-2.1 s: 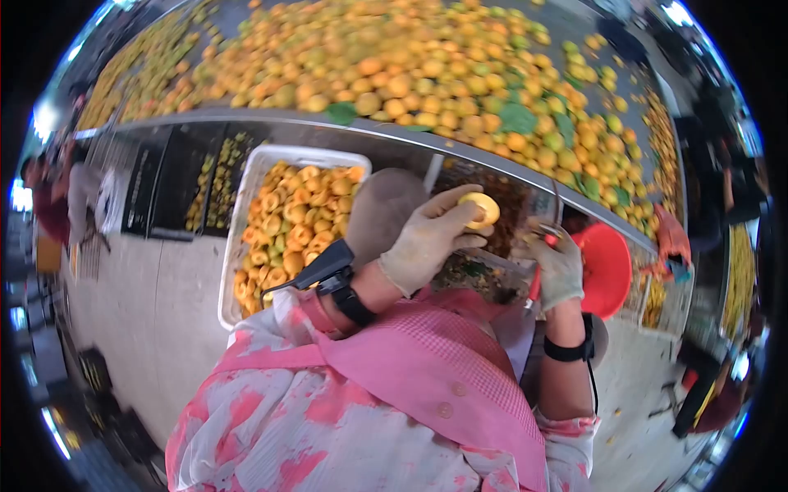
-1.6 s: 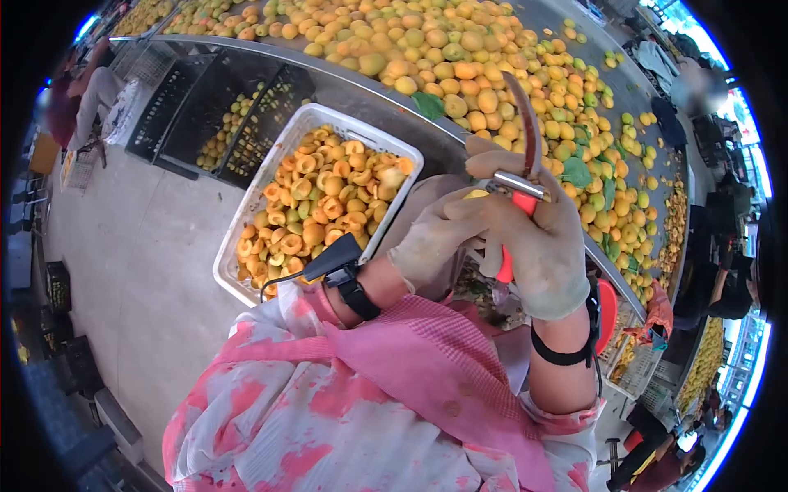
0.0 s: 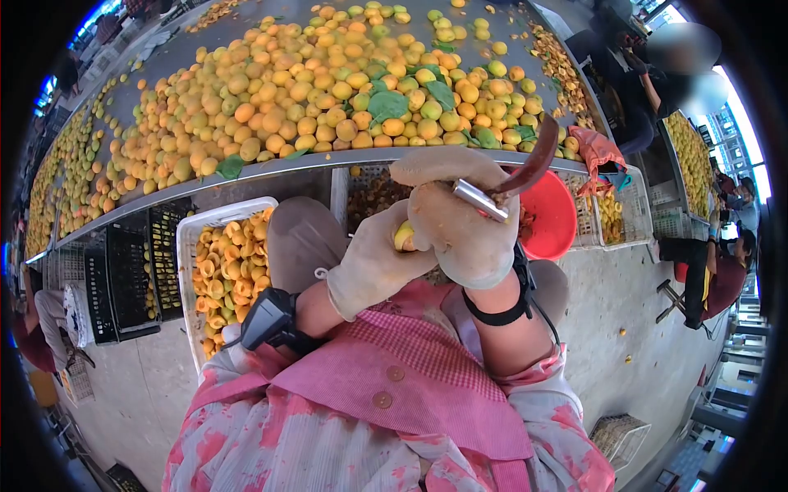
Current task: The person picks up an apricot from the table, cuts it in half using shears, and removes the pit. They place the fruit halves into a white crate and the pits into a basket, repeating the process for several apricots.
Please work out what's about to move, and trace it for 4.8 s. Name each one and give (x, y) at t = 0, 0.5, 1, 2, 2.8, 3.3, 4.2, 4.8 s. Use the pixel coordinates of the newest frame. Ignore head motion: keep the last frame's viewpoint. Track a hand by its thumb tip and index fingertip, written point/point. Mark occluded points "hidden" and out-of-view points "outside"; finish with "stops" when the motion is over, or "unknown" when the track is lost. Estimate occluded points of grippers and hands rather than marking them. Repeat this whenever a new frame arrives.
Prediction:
red-handled curved pitting knife: (490, 198) (517, 178) (472, 200) (533, 178) (574, 221) (532, 249) (501, 195) (479, 183)
yellow apricot half: (405, 236) (415, 248) (416, 263) (412, 238) (405, 236) (402, 248) (404, 261) (397, 243)
left hand: (440, 249)/(428, 219) (418, 225)/(434, 228) (400, 260)/(410, 218) (407, 222)/(433, 226) (373, 185)/(418, 220) (395, 209)/(417, 259) (413, 234)/(426, 242) (404, 256)/(400, 216)
right hand: (431, 191)/(421, 179) (472, 164)/(451, 135) (410, 201)/(394, 191) (497, 153)/(471, 132) (473, 189)/(498, 146) (440, 213)/(435, 207) (425, 207)/(424, 214) (416, 166)/(432, 210)

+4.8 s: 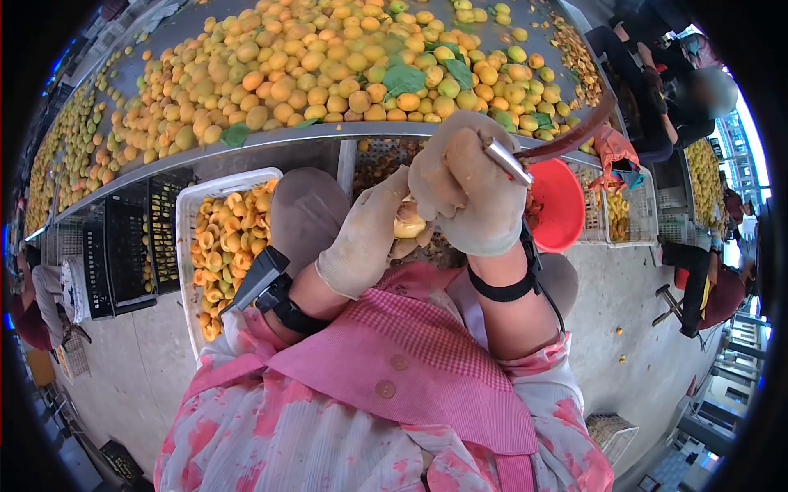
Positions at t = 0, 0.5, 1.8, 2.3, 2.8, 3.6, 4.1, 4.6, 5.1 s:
red-handled curved pitting knife: (512, 161) (531, 180) (577, 140) (439, 161) (432, 170) (413, 174) (373, 177) (412, 177) (469, 189)
yellow apricot half: (410, 220) (413, 233) (426, 188) (406, 144) (415, 155) (206, 210) hidden hidden hidden
left hand: (416, 234)/(415, 192) (440, 259)/(448, 208) (398, 138)/(437, 181) (397, 142)/(412, 142) (407, 146)/(411, 149) (207, 213)/(200, 205) (219, 275)/(216, 273) (216, 216)/(214, 214) (293, 133)/(292, 129)
right hand: (445, 136)/(459, 185) (444, 177)/(468, 204) (570, 114)/(547, 140) (420, 155)/(406, 143) (405, 183)/(400, 166) (386, 183)/(378, 171) (349, 185)/(342, 177) (384, 190)/(388, 170) (451, 195)/(450, 181)

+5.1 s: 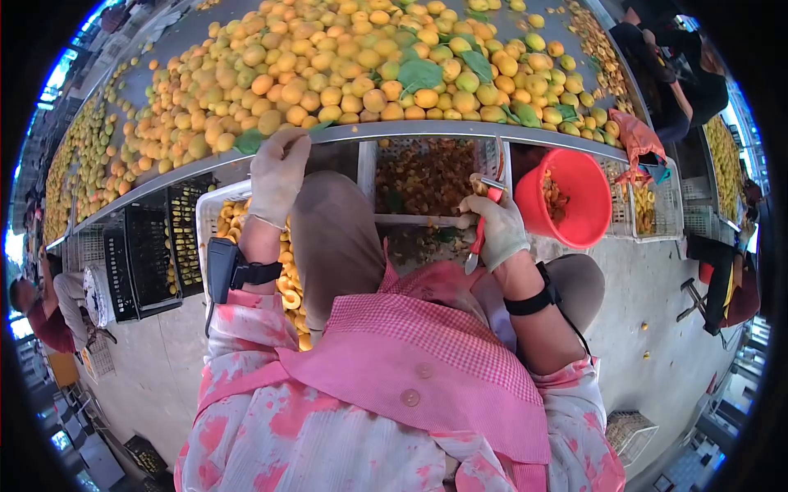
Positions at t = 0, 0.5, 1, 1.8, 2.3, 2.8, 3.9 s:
red-handled curved pitting knife: (492, 192) (491, 192) (543, 161) (573, 176) (610, 171) (610, 187) (633, 213)
orange-yellow apricot: hidden hidden hidden (547, 87) (595, 125) (597, 159) (619, 191)
left hand: (306, 140)/(304, 135) (296, 128)/(293, 123) (366, 79)/(363, 74) (548, 101)/(557, 75) (597, 128)/(593, 113) (596, 134)/(601, 130) (611, 219)/(621, 182)
right hand: (474, 199)/(473, 183) (476, 201)/(481, 178) (527, 168)/(520, 152) (566, 174)/(560, 160) (605, 159)/(600, 148) (595, 178)/(592, 144) (633, 199)/(608, 191)

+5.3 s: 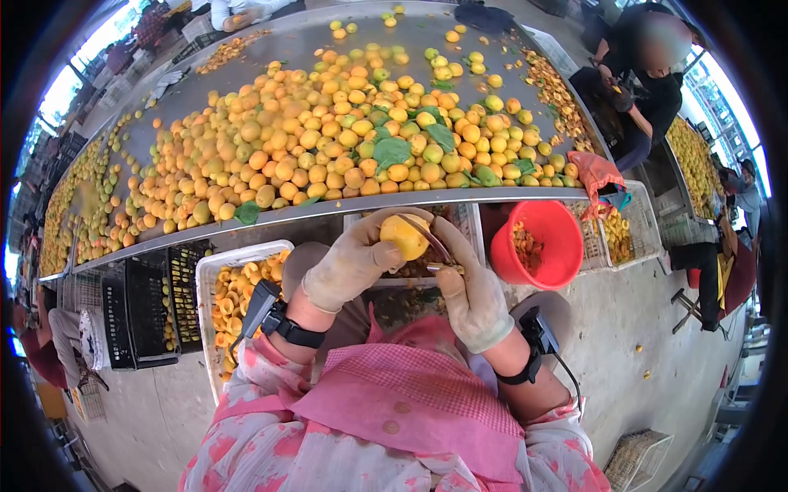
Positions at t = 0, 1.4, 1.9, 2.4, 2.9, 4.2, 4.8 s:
red-handled curved pitting knife: (446, 261) (460, 261) (462, 265) (445, 253) (422, 245) (441, 271) (434, 262)
orange-yellow apricot: (404, 236) (443, 248) (445, 245) (423, 238) (398, 235) (413, 245) (401, 234)
left hand: (400, 253)/(426, 219) (448, 262)/(450, 233) (448, 257)/(450, 226) (435, 256)/(435, 231) (414, 246)/(413, 223) (422, 270)/(419, 227) (412, 257)/(394, 213)
right hand: (441, 271)/(448, 220) (450, 278)/(475, 217) (447, 276)/(473, 217) (427, 270)/(447, 217) (412, 265)/(425, 215) (420, 282)/(441, 217) (413, 275)/(432, 214)

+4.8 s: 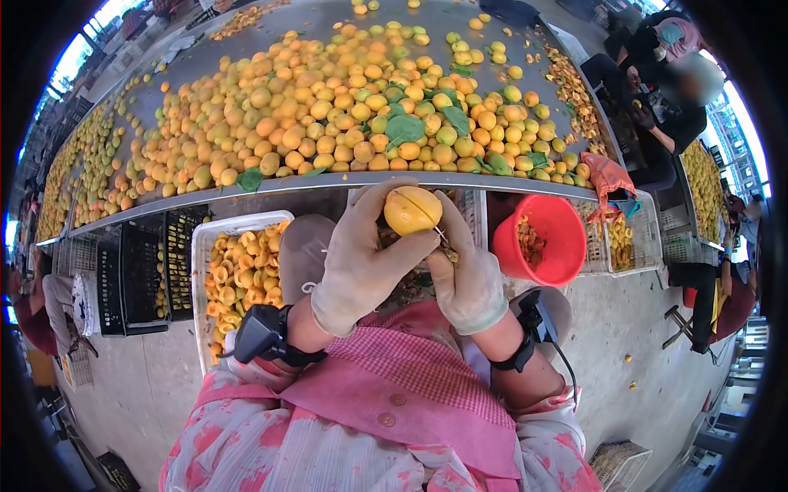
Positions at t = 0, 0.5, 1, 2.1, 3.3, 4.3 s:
red-handled curved pitting knife: (445, 244) (445, 255) (434, 277) (420, 296) hidden hidden
orange-yellow apricot: (412, 210) (423, 227) (417, 244) (403, 271) (406, 247) (402, 249)
left hand: (422, 236)/(406, 188) (438, 249)/(426, 211) (428, 281)/(429, 261) (415, 297)/(405, 261) (413, 266)/(396, 230) (406, 256)/(407, 237)
right hand: (422, 254)/(447, 193) (423, 257)/(440, 188) (407, 281)/(411, 216) (400, 311)/(391, 241) (409, 276)/(416, 207) (394, 277)/(396, 228)

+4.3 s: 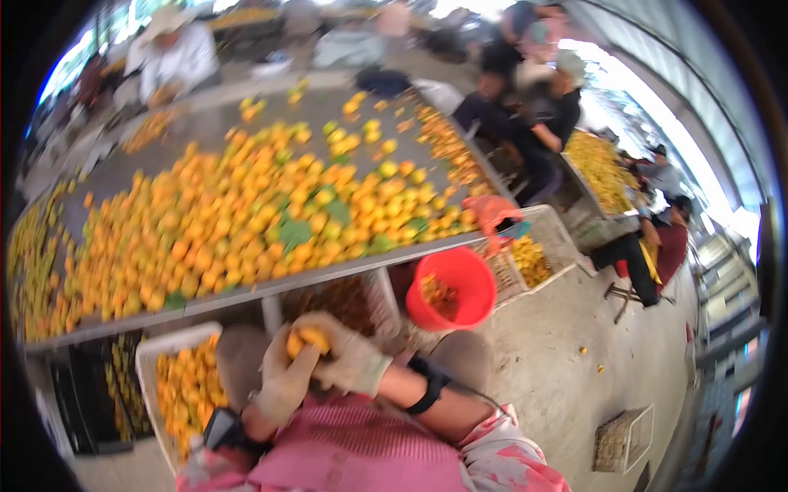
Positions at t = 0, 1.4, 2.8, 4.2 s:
red-handled curved pitting knife: hidden (273, 386) (282, 379) (423, 339)
orange-yellow apricot: (308, 341) hidden hidden (335, 332)
left hand: (312, 346)/(311, 331) (176, 399)/(175, 400) (224, 399)/(215, 401) (362, 339)/(341, 318)
right hand: (307, 364)/(298, 326) (254, 391)/(244, 351) (265, 376)/(259, 362) (386, 304)/(372, 290)

